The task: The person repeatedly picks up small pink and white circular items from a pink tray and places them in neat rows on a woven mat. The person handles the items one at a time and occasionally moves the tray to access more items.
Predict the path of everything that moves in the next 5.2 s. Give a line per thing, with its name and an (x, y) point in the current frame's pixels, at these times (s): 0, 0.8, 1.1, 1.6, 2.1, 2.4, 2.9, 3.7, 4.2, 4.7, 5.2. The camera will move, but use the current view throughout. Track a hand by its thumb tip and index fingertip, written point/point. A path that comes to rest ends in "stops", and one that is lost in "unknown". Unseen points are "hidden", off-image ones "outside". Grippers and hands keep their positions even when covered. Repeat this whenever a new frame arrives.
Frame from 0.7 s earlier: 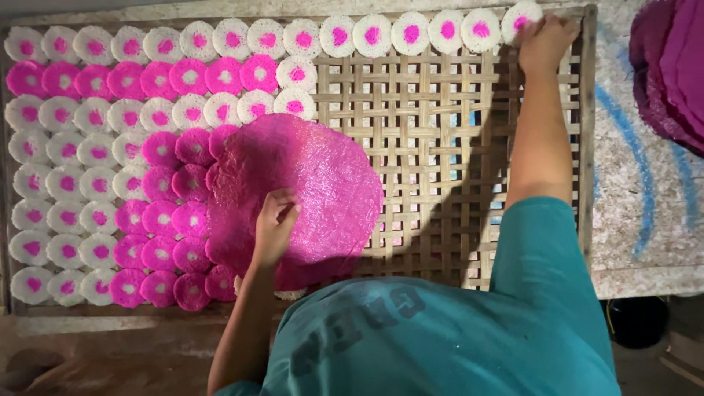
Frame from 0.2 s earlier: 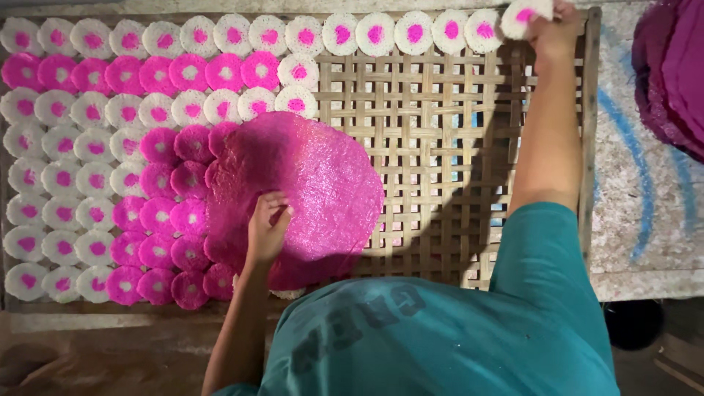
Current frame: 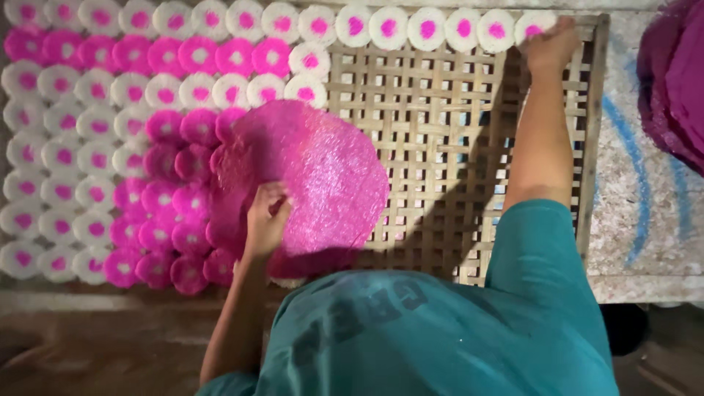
white round cracker with pink center: (535, 31) outside hidden hidden hidden hidden hidden hidden hidden hidden hidden
round bright pink sheet: (303, 189) (307, 184) (252, 247) outside outside outside outside outside (64, 395) (141, 370) (167, 324)
stack of round pink sheets: hidden hidden hidden outside outside outside outside outside (92, 362) (189, 343) (194, 316)
left hand: (288, 201)/(281, 187) (243, 225)/(238, 191) (177, 314)/(146, 296) outside outside outside outside outside outside (81, 282)/(87, 286) (132, 277)/(165, 264)
right hand: (541, 30)/(557, 14) (386, 121)/(392, 115) (343, 175)/(347, 147) (132, 323)/(143, 317) outside outside outside outside outside/(141, 374) unknown

